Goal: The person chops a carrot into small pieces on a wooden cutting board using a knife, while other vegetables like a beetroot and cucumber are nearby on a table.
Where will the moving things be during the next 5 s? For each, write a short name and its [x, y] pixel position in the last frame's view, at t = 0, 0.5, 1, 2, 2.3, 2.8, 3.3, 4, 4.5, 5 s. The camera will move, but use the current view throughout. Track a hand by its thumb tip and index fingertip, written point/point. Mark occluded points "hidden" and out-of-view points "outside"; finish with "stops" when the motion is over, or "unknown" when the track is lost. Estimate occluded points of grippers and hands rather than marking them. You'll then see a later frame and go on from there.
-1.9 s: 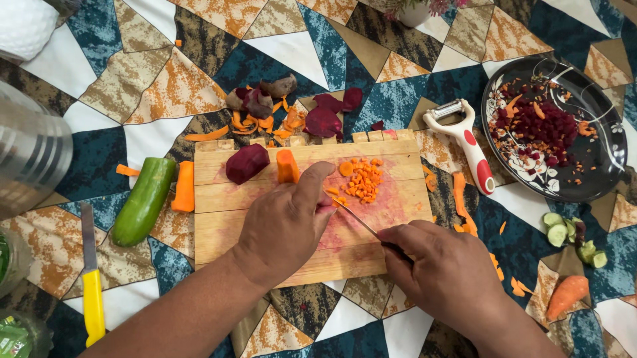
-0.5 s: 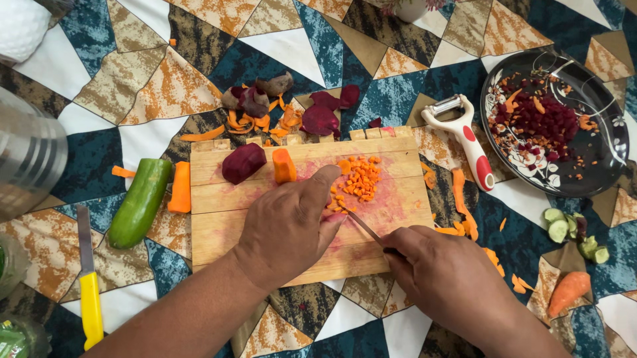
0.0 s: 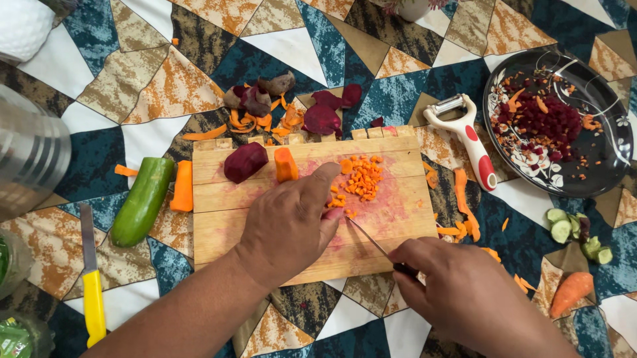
black-handled knife: [382, 251] [372, 235] [367, 234] [384, 230] [368, 239] [373, 228] [367, 230] [366, 227] [363, 225] [383, 228]
left hand: [339, 215]/[334, 165] [331, 216]/[329, 167] [331, 212]/[329, 168] [331, 210]/[332, 164] [321, 201]/[323, 164] [329, 207]/[328, 164] [331, 207]/[327, 163] [329, 206]/[325, 161] [327, 204]/[324, 160] [333, 208]/[336, 166]
right hand: [396, 279]/[396, 263] [384, 262]/[385, 241] [382, 260]/[378, 241] [394, 255]/[396, 236] [384, 265]/[379, 244] [386, 253]/[383, 234] [381, 256]/[378, 237] [378, 251]/[378, 234] [378, 246]/[374, 231] [394, 251]/[395, 232]

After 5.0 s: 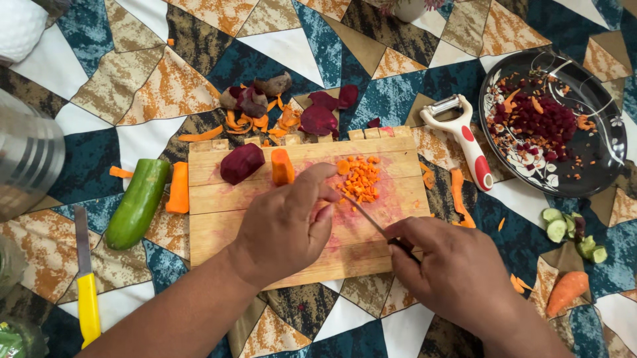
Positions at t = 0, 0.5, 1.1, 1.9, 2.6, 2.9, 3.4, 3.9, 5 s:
black-handled knife: [378, 229] [378, 236] [374, 236] [367, 241] [358, 233] [357, 233] [384, 209] [372, 215] [367, 216]
left hand: [328, 210]/[330, 168] [327, 214]/[335, 157] [325, 202]/[345, 154] [329, 209]/[346, 171] [326, 198]/[336, 174] [320, 201]/[341, 170] [327, 206]/[333, 167] [332, 211]/[324, 164] [331, 205]/[327, 165]
right hand: [389, 252]/[391, 233] [394, 248]/[393, 239] [391, 249]/[387, 237] [380, 265]/[375, 237] [368, 252]/[366, 232] [369, 254]/[366, 231] [387, 227]/[394, 209] [389, 238]/[386, 225] [378, 237]/[376, 221]

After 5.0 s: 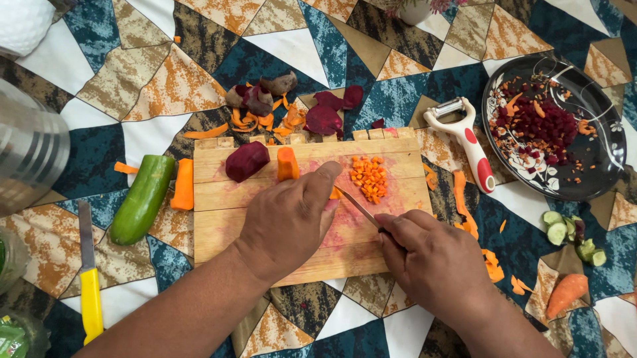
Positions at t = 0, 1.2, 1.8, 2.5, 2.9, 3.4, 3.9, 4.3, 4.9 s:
left hand: [334, 206]/[332, 165] [335, 204]/[333, 166] [339, 204]/[333, 166] [335, 202]/[335, 162] [337, 205]/[337, 164] [334, 204]/[335, 164] [335, 202]/[336, 163] [333, 201]/[337, 158] [321, 201]/[345, 161]

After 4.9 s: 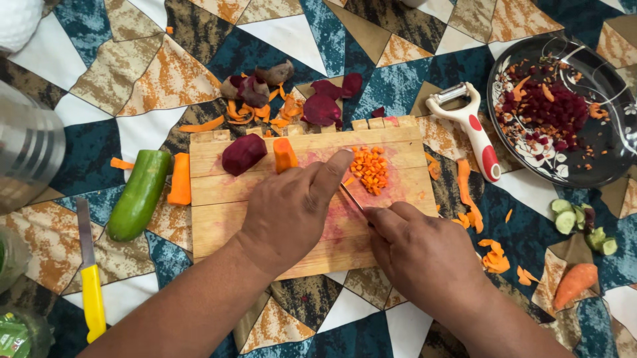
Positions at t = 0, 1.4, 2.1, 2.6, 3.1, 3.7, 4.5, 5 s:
black-handled knife: [360, 209] [360, 208] [355, 207] [354, 208] [371, 226] [386, 218] [382, 214] [377, 218]
left hand: [320, 192]/[344, 150] [329, 194]/[327, 145] [329, 188]/[330, 147] [324, 189]/[330, 145] [328, 191]/[331, 146] [332, 194]/[335, 148] [334, 199]/[337, 153] [335, 200]/[339, 155]
right hand: [373, 235]/[369, 211] [371, 232]/[369, 217] [368, 234]/[362, 211] [371, 237]/[362, 210] [390, 254]/[384, 232] [394, 239]/[393, 220] [390, 237]/[391, 217] [383, 238]/[384, 219]

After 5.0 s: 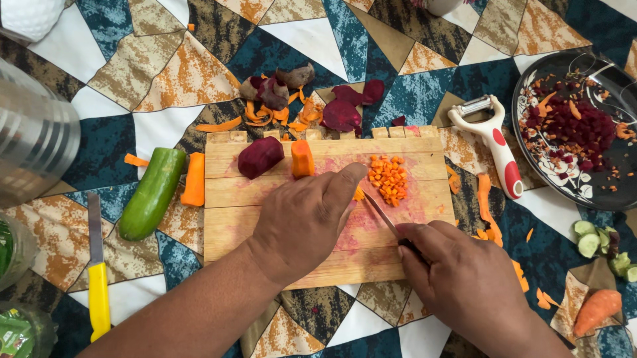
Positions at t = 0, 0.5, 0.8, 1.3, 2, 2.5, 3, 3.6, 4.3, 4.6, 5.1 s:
right hand: [398, 249]/[399, 230] [413, 247]/[414, 233] [408, 254]/[408, 233] [400, 254]/[399, 234] [402, 249]/[402, 230] [403, 251]/[402, 232] [401, 252]/[401, 233] [401, 251]/[399, 232] [399, 254]/[397, 235] [404, 252]/[403, 233] [401, 257]/[394, 234]

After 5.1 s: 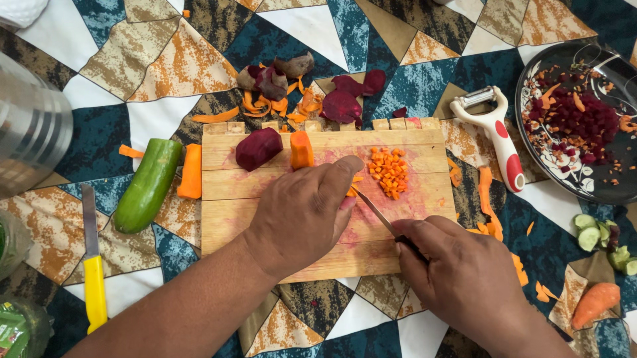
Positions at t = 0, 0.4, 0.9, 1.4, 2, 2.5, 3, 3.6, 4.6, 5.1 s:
black-handled knife: [386, 223] [384, 220] [387, 224] [387, 224] [383, 220] [380, 223] [386, 225] [381, 220] [391, 228] [408, 216]
left hand: [353, 206]/[356, 160] [352, 204]/[357, 158] [352, 201]/[353, 160] [350, 206]/[350, 158] [351, 201]/[352, 157] [347, 199]/[348, 162] [349, 203]/[350, 156] [346, 199]/[347, 156] [342, 194]/[350, 158] [350, 197]/[355, 155]
right hand: [401, 250]/[394, 226] [395, 245]/[393, 225] [399, 250]/[397, 226] [403, 253]/[397, 228] [401, 250]/[391, 227] [392, 250]/[387, 227] [401, 255]/[395, 230] [397, 247]/[390, 223] [408, 254]/[402, 232] [422, 240]/[416, 216]

